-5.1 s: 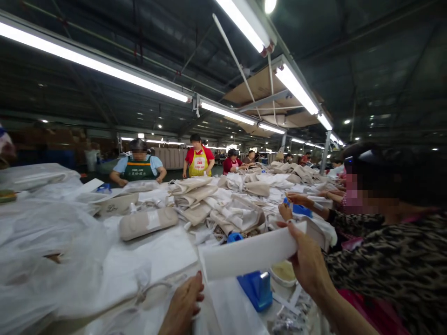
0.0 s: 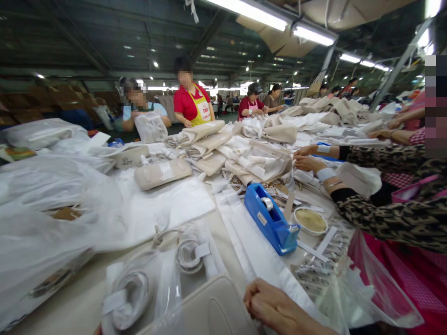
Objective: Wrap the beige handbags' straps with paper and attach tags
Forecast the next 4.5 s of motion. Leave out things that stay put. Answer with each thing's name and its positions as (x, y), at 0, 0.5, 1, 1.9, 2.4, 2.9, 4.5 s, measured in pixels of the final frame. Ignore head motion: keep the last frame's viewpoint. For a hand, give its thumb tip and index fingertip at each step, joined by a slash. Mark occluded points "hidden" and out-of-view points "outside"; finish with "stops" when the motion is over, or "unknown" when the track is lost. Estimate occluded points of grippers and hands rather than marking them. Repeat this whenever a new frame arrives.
white foam wrapping strip: (269, 261) (255, 236) outside outside outside outside outside
beige handbag with wrapped straps: (192, 312) outside outside hidden hidden (144, 302) outside
right hand: (253, 296)/(249, 316) (265, 250)/(262, 247) unknown

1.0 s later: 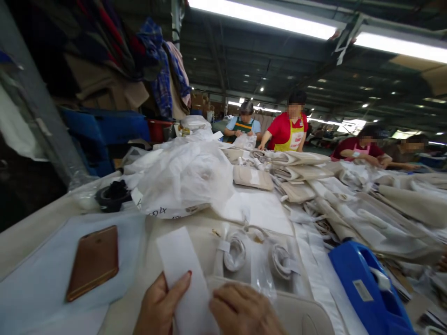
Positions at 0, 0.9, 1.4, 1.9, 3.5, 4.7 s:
white foam wrapping strip: (186, 282) (195, 252) (206, 257) (194, 278) (202, 319) hidden
beige handbag with wrapped straps: (269, 312) hidden hidden (234, 260) (219, 291) (223, 285)
left hand: (196, 272)/(195, 269) (201, 256)/(206, 253) (214, 257)/(218, 255) (222, 252)/(221, 253) (234, 242)/(237, 240) (204, 286)/(200, 299)

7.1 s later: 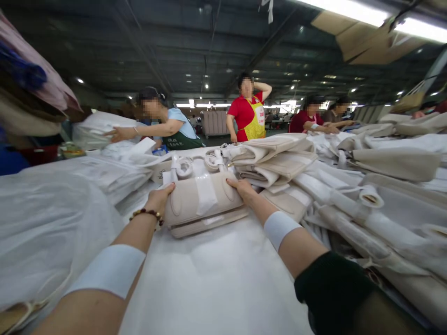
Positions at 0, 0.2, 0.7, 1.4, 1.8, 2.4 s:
beige handbag with wrapped straps: (384, 237) (384, 237) (384, 237) (384, 237) (385, 233) (392, 230)
left hand: (173, 182)/(173, 187) (171, 182)/(171, 187) (174, 186)/(165, 193) (363, 267)/(347, 277) unknown
right hand: (227, 179)/(228, 183) (228, 181)/(228, 185) (226, 182)/(231, 186) outside outside outside

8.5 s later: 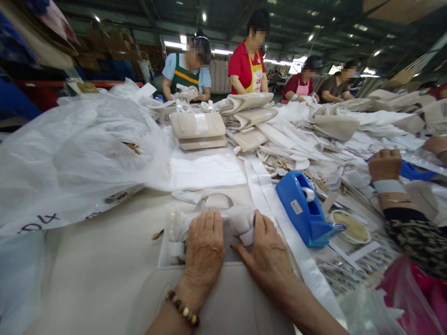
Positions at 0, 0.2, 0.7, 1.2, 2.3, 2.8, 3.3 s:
beige handbag with wrapped straps: (220, 298) (216, 298) (216, 299) (207, 290) (214, 292) hidden hidden
left hand: (215, 227)/(219, 213) (214, 222)/(218, 209) (215, 217)/(216, 199) (220, 206)/(216, 209) (222, 205)/(228, 205) unknown
right hand: (241, 241)/(258, 213) (246, 239)/(252, 212) (242, 224)/(243, 228) (218, 260)/(218, 246) (216, 266)/(222, 248) (325, 253)/(314, 242) (344, 232)/(342, 230)

